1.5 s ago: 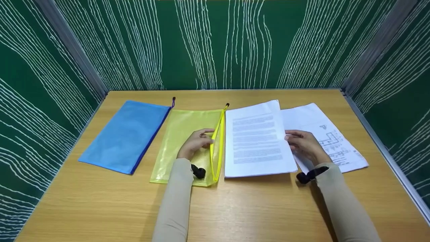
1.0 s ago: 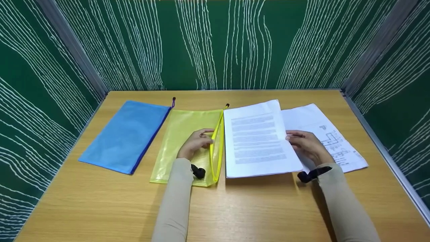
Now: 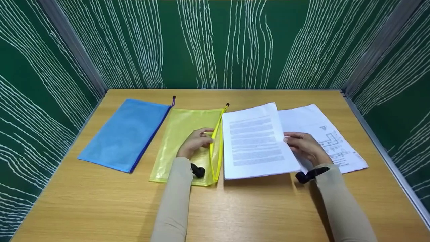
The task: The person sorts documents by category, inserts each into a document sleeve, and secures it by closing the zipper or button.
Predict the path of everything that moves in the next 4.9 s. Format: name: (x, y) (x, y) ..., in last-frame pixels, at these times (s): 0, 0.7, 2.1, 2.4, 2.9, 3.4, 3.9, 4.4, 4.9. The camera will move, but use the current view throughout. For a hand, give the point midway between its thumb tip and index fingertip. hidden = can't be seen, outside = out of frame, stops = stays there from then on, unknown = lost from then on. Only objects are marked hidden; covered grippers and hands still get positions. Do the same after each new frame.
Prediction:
stack of printed text pages: (255, 141) (250, 140) (246, 142) (248, 142) (244, 142) (241, 142) (236, 143) (231, 143) (226, 143)
right hand: (291, 136) (284, 136) (283, 134) (285, 135) (282, 137) (278, 138) (274, 138) (269, 138) (264, 138)

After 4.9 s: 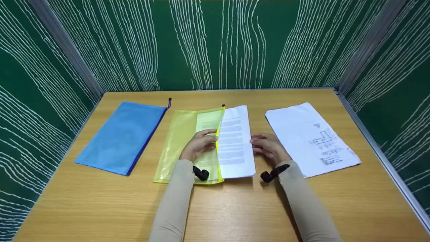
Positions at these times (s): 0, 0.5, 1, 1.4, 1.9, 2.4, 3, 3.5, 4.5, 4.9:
stack of printed text pages: (222, 143) (218, 142) (214, 143) (211, 143) (208, 143) (207, 143) (205, 143) (203, 143) (200, 146) (200, 146)
right hand: (259, 137) (254, 137) (251, 137) (248, 137) (245, 137) (242, 137) (241, 136) (238, 136) (234, 138) (235, 139)

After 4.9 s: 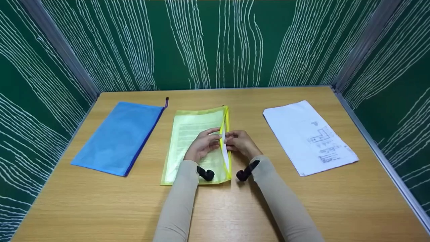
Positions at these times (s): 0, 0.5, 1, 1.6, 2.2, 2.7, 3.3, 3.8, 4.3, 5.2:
left hand: (231, 131) (232, 132) (233, 134) (234, 134) (233, 122) (231, 119) (228, 123) unknown
right hand: (233, 137) (235, 136) (241, 133) (247, 130) (250, 124) (251, 119) (250, 110) (241, 108) unknown

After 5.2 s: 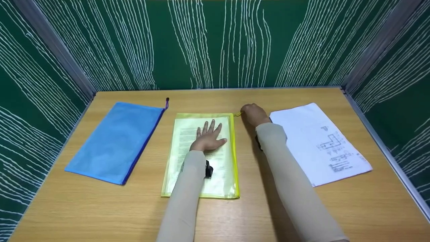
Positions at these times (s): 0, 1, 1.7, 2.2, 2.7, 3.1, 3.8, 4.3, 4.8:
right hand: (252, 113) (259, 116) (257, 121) (257, 123) (256, 124) (255, 126) (256, 127) (255, 129) (256, 131)

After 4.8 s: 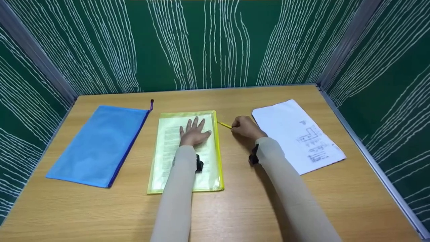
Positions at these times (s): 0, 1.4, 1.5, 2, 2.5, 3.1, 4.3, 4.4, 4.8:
right hand: (240, 128) (238, 132) (239, 133) (240, 137) (241, 139) (241, 141) (246, 151) stops

